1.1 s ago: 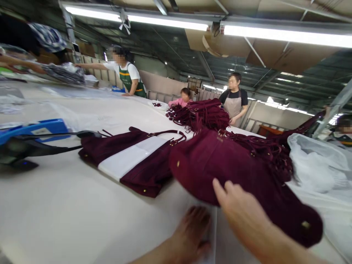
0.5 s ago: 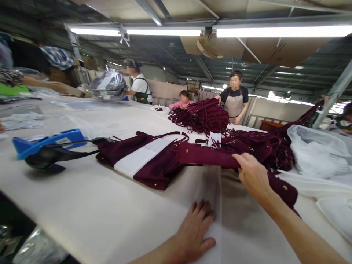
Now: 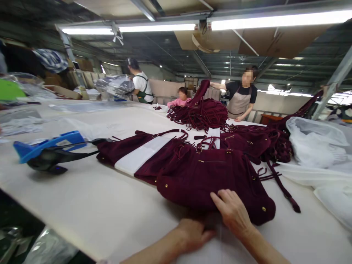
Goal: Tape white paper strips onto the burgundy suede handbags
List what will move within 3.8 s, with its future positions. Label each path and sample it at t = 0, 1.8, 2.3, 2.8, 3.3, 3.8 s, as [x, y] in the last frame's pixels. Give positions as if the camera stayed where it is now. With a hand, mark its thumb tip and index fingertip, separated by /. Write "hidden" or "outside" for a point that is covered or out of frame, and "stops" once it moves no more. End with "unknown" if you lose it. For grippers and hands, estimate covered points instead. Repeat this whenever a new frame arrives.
burgundy suede handbag: [215, 180] [221, 165] [223, 166] [223, 169] stops
left hand: [215, 233]/[214, 216] [217, 145]/[209, 144] unknown
right hand: [220, 205]/[211, 197] [224, 140]/[228, 135] [228, 139]/[229, 135] [228, 141]/[229, 137] stops

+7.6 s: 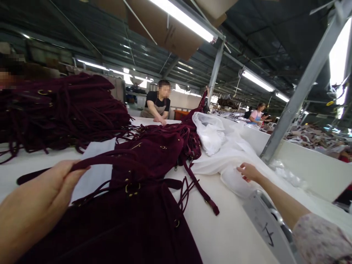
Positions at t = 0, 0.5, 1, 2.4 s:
burgundy suede handbag: hidden [103, 245] outside outside
small white wrapping strip: hidden hidden [107, 231] [20, 196]
right hand: [238, 169]/[239, 171] [246, 166]/[248, 169] [79, 260]/[91, 257] [9, 223]/[49, 206]

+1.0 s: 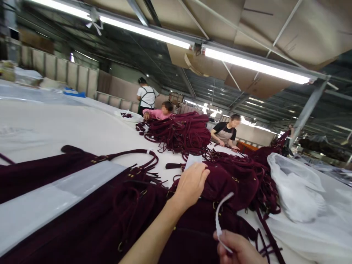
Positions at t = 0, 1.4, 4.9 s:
burgundy suede handbag: [201, 231] [201, 238] outside
wide white paper strip: [194, 161] [194, 161] [186, 258]
small white wrapping strip: [219, 215] [214, 171] [213, 194]
left hand: [207, 170]/[207, 175] [211, 175]/[215, 173] outside
right hand: [211, 221]/[209, 226] [216, 182]/[218, 181] outside

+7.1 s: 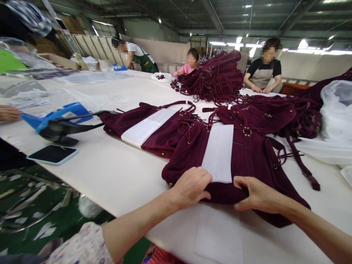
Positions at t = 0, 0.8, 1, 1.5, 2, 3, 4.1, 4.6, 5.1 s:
burgundy suede handbag: [234, 167] [224, 154] [226, 151] [228, 152] [228, 149] [230, 152] [235, 159] [236, 159] [236, 162]
wide white paper strip: [219, 154] [218, 139] [219, 133] [217, 141] [216, 145] [213, 147] [216, 149] [216, 153] [215, 154]
left hand: [211, 198]/[207, 186] [210, 159]/[210, 162] [216, 158]/[210, 158] [211, 164]/[205, 164] [199, 171]/[208, 170] [217, 181]/[230, 176] [180, 163]/[187, 161] [173, 174]/[180, 172] [213, 150]/[210, 147]
right hand: [240, 206]/[242, 195] [249, 178]/[256, 174] [246, 175]/[252, 172] [264, 181]/[257, 181] [278, 193]/[260, 183] [244, 152]/[242, 139] [218, 179]/[211, 172] [219, 187]/[209, 180] [216, 188]/[207, 181]

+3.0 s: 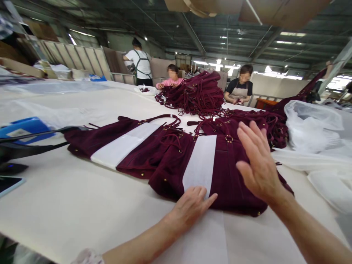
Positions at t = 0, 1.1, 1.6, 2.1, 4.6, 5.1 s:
burgundy suede handbag: [217, 169] [222, 177] [224, 176] [223, 179] [218, 179] [220, 183]
wide white paper strip: [200, 165] [204, 167] [204, 172] [203, 173] [203, 175] [208, 178]
left hand: [206, 203]/[218, 196] [165, 187]/[173, 184] [157, 201]/[165, 198] [201, 168]/[197, 166] [197, 213]/[207, 205] [200, 213]/[209, 206]
right hand: [230, 170]/[227, 157] [207, 201]/[199, 194] [208, 211]/[197, 203] [205, 212]/[195, 205] [213, 139]/[215, 140] [223, 144]/[223, 139]

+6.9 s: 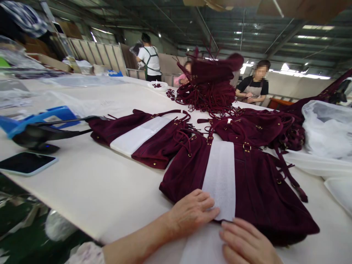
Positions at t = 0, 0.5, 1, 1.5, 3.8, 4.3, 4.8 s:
left hand: [214, 218]/[218, 214] [198, 233]/[208, 220] [204, 208]/[203, 215] [201, 201]/[204, 199] unknown
right hand: [230, 248]/[223, 248] [242, 221]/[236, 218] [240, 232]/[237, 226] [235, 213]/[229, 201] outside outside outside

